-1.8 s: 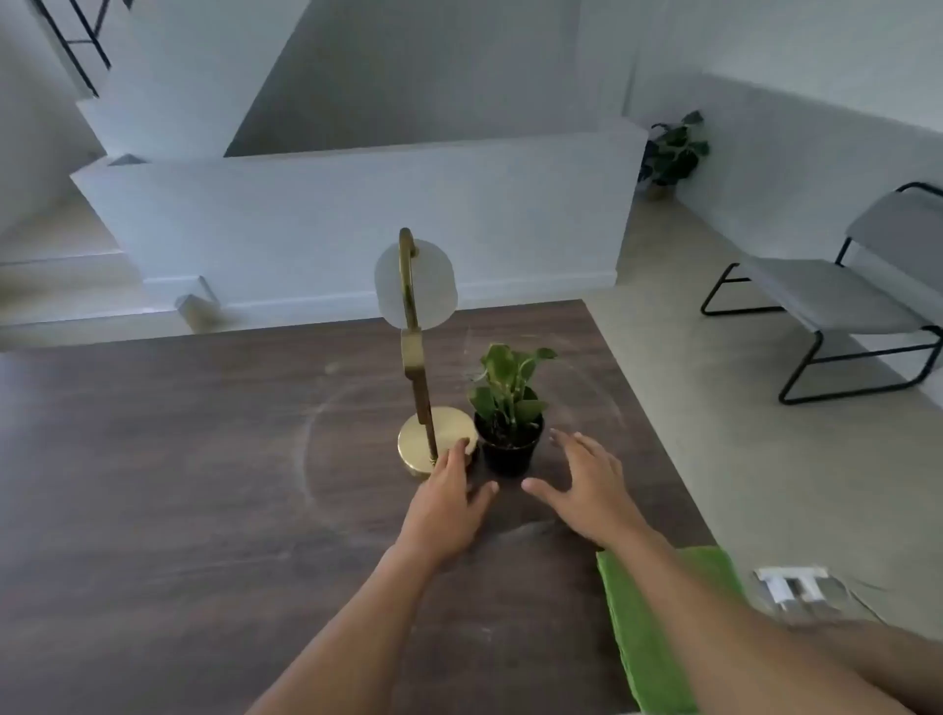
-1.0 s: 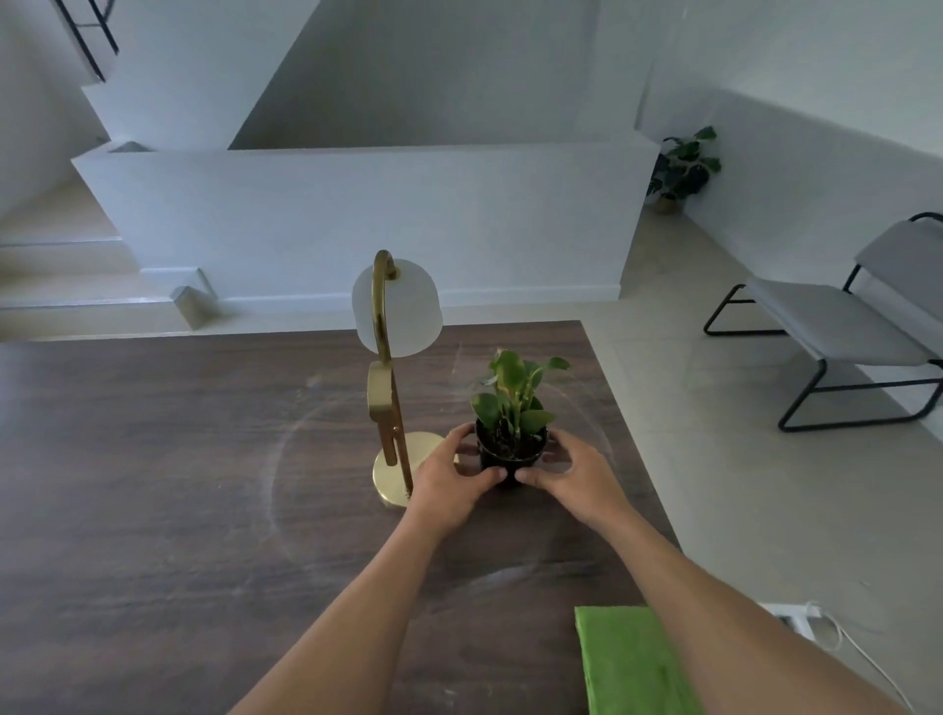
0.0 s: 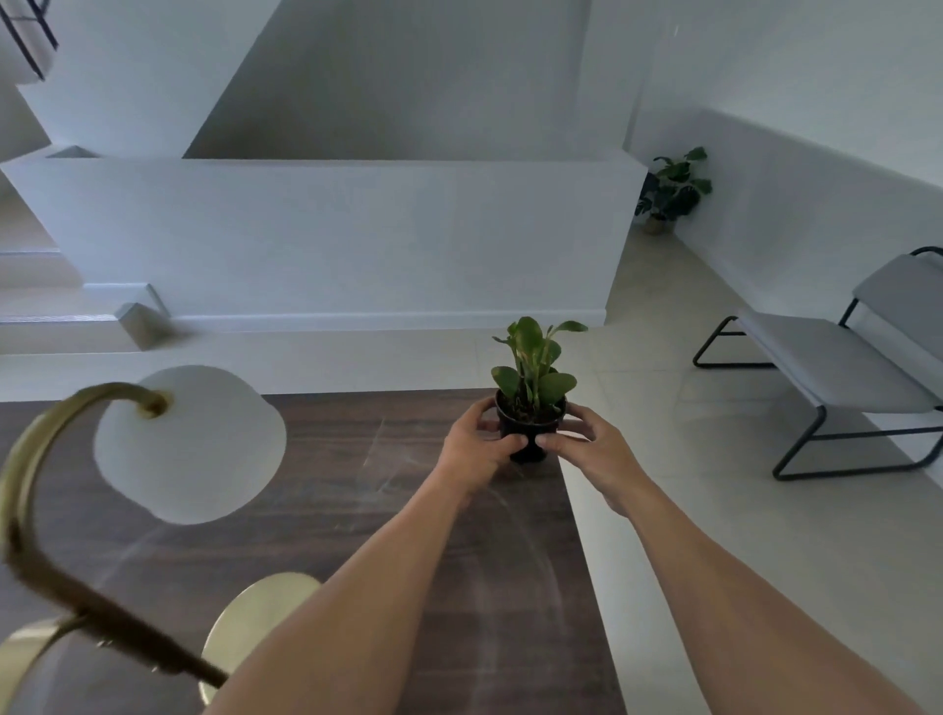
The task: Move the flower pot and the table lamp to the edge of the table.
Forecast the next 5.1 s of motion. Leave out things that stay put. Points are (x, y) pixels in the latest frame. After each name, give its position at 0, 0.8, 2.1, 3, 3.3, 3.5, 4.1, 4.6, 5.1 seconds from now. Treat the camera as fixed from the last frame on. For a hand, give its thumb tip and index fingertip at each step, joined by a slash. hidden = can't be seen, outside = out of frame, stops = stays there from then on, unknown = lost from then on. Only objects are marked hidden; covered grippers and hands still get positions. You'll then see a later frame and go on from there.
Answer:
small green plant in black pot: (530, 398) (525, 366) stops
brass table lamp with white shade: (88, 597) (88, 597) (88, 597) (163, 597) (243, 506) (313, 434) (431, 325) (442, 308) (442, 314)
left hand: (525, 439)/(501, 398) (521, 401)/(497, 364) outside outside/(195, 667) (334, 653)/(254, 610) (382, 575)/(303, 542) (454, 446)/(389, 428) (461, 427)/(402, 414) (460, 433)/(401, 412)
right hand: (538, 440)/(552, 406) (529, 399)/(545, 370) (330, 682)/(340, 655) (200, 670)/(210, 655) (261, 588)/(269, 574) (316, 518)/(322, 510) (420, 396)/(425, 389) (433, 376)/(440, 370) (437, 380)/(439, 373)

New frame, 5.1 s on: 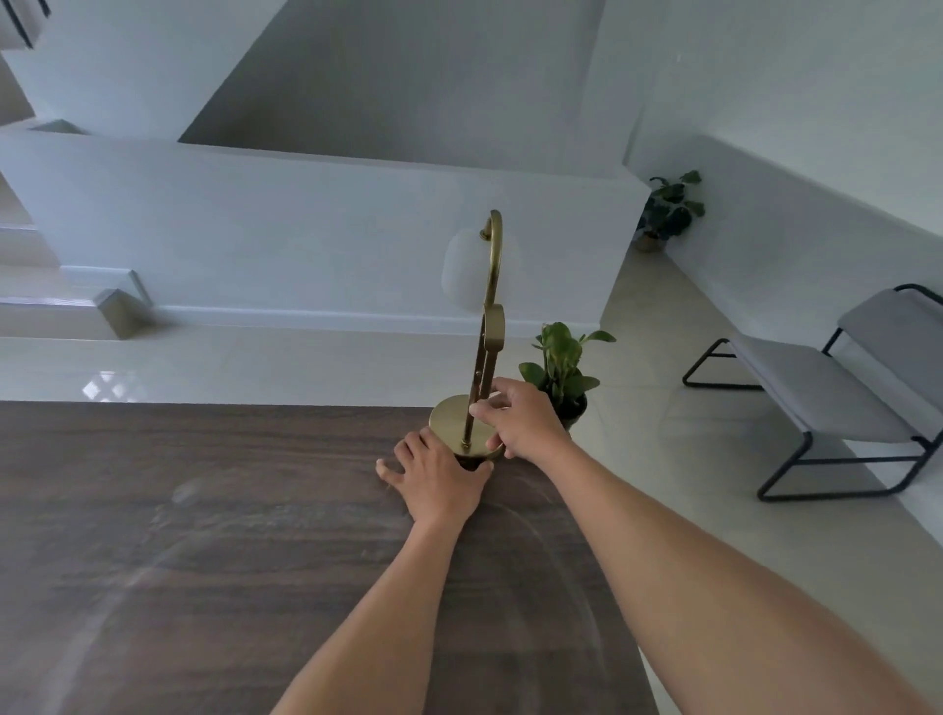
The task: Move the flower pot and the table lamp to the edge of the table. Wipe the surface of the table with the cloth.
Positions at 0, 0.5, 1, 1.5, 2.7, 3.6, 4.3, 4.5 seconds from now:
left hand: (490, 456)/(427, 431) (463, 560)/(455, 572) outside outside outside outside outside outside
right hand: (474, 404)/(475, 395) (544, 567)/(545, 578) outside outside outside outside outside outside

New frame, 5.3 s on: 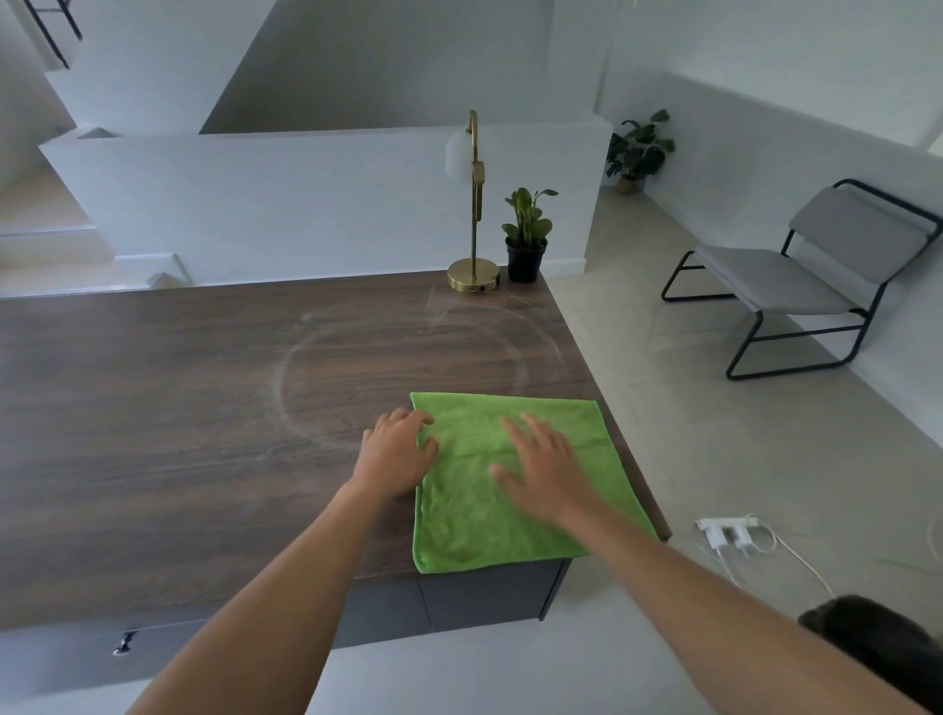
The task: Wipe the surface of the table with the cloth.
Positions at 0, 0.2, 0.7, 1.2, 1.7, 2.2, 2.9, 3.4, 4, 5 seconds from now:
green cloth: (516, 479) (533, 489) (526, 483) (519, 474) (527, 436) (525, 366) (528, 340) (509, 316) (504, 315) (516, 323)
left hand: (436, 437)/(431, 419) (426, 436)/(416, 417) (430, 419)/(419, 408) (431, 404)/(422, 399) (446, 385)/(439, 370) (458, 346)/(447, 330) stops
right hand: (489, 466)/(503, 421) (503, 499)/(507, 452) (484, 499)/(495, 450) (473, 482)/(494, 436) (492, 439)/(514, 413) (503, 366)/(515, 343) (522, 335)/(532, 333) (497, 305)/(504, 288) stops

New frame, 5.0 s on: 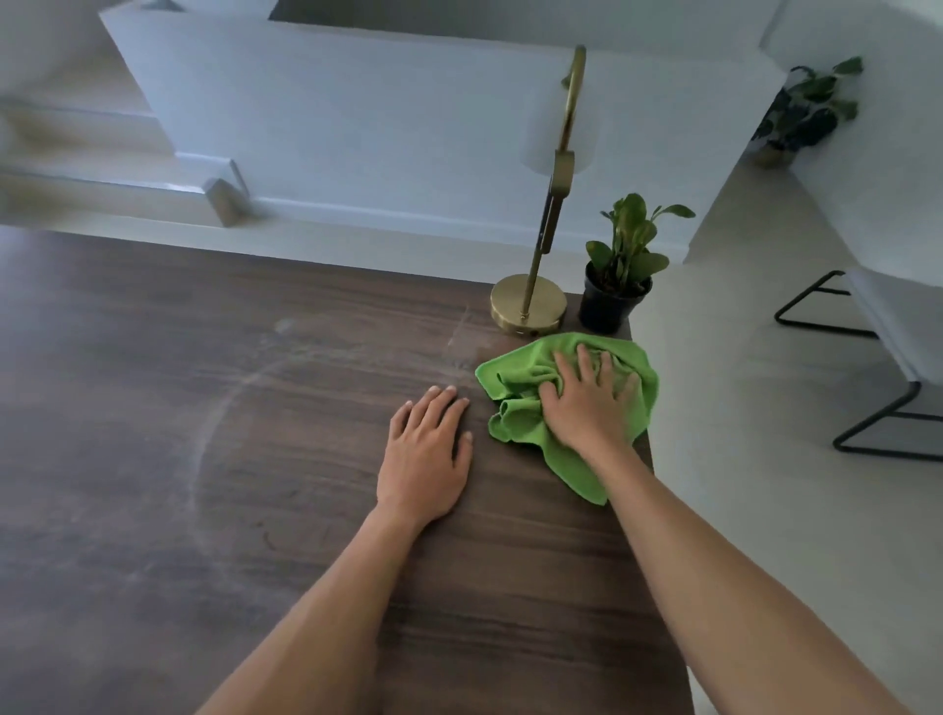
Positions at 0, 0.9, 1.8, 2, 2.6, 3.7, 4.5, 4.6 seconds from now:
green cloth: (570, 404) (428, 377) (422, 390) (412, 330) (370, 363) (281, 339) (281, 324) (245, 371)
left hand: (466, 432)/(462, 400) (290, 361)/(293, 338) (291, 362)/(290, 340) (290, 360)/(290, 339) (219, 355)/(221, 330) (164, 341)/(173, 333) (128, 404)/(140, 371) (128, 407)/(140, 372)
right hand: (546, 380)/(559, 349) (381, 361)/(405, 321) (383, 368)/(418, 333) (366, 309)/(396, 282) (341, 334)/(355, 318) (216, 335)/(235, 310) (220, 318)/(231, 290) (187, 377)/(195, 338)

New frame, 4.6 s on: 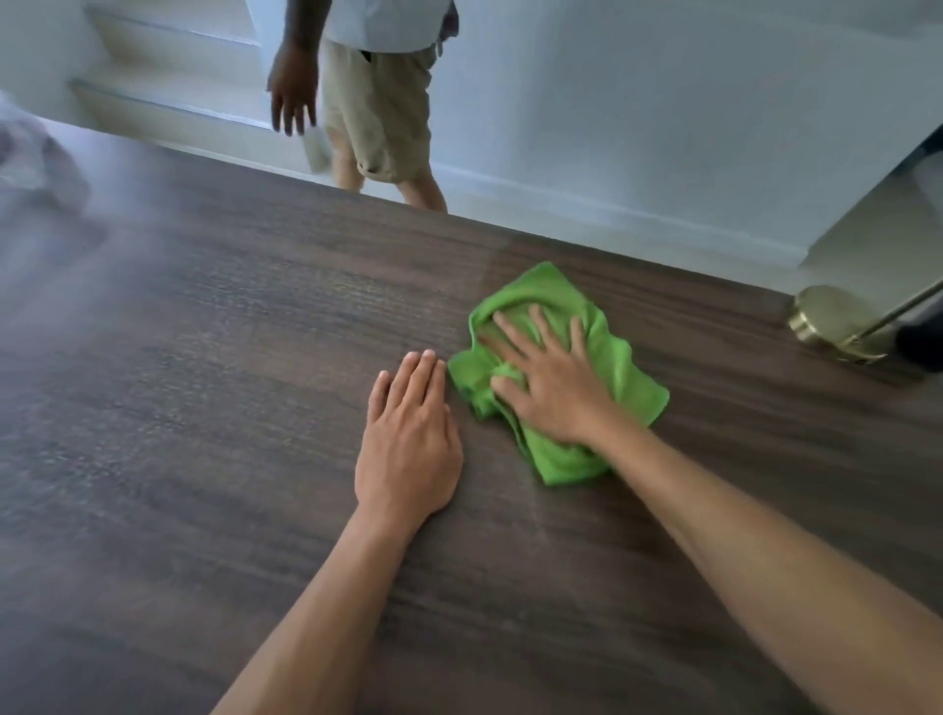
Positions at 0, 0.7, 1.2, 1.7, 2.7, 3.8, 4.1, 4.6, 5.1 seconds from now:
green cloth: (554, 374) (537, 480) (526, 462) (514, 524) (571, 686) outside outside (876, 656) outside
left hand: (443, 406)/(434, 362) (396, 497)/(392, 436) (358, 537)/(349, 473) (331, 654)/(326, 562) outside/(245, 673) outside/(456, 687) outside/(572, 642) (616, 631)/(605, 546) (597, 613)/(594, 540)
right hand: (492, 374)/(482, 325) (471, 502)/(451, 432) (440, 469)/(437, 404) (383, 540)/(407, 455) (460, 659)/(453, 574) outside outside (779, 582)/(809, 527) outside/(830, 629)

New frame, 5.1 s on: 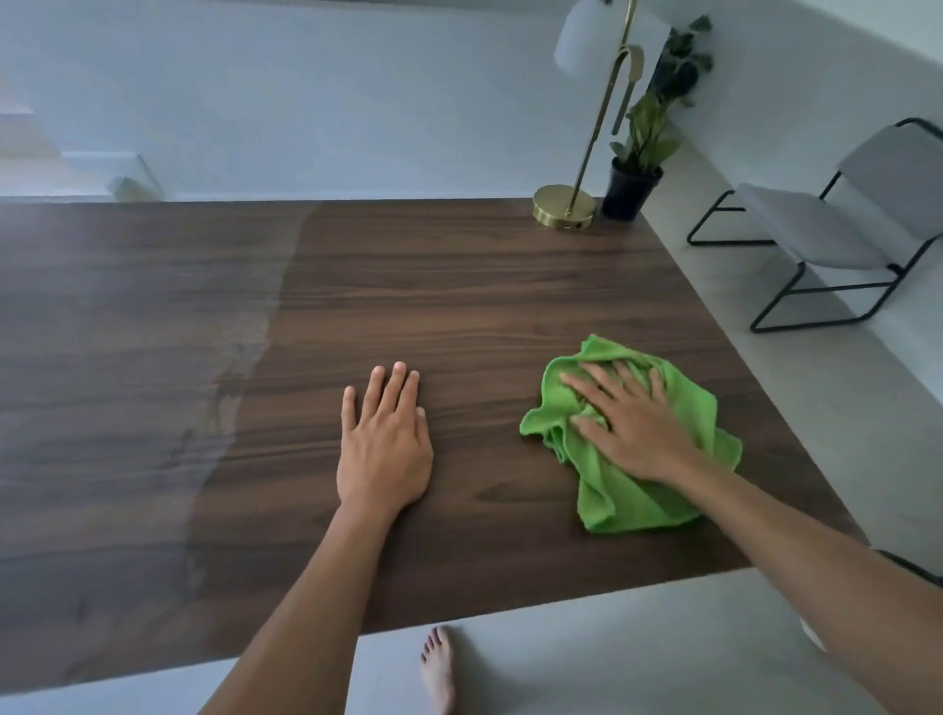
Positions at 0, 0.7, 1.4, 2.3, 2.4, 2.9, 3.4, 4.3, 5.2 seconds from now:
green cloth: (631, 435) (746, 438) (726, 434) (633, 290) (637, 292) (646, 294) (564, 339) (482, 230) (383, 232)
left hand: (416, 407)/(408, 368) (426, 418)/(421, 383) (438, 407)/(420, 401) (537, 317)/(516, 281) (537, 318)/(516, 281) (534, 316)/(514, 281) (427, 292)/(414, 265) (413, 283)/(397, 249) (349, 369)/(339, 338)
right hand: (573, 412)/(566, 370) (695, 415)/(690, 377) (678, 391)/(690, 359) (598, 254)/(618, 241) (595, 262)/(613, 248) (630, 273)/(642, 257) (507, 330)/(499, 296) (428, 204)/(452, 193) (325, 213)/(321, 201)

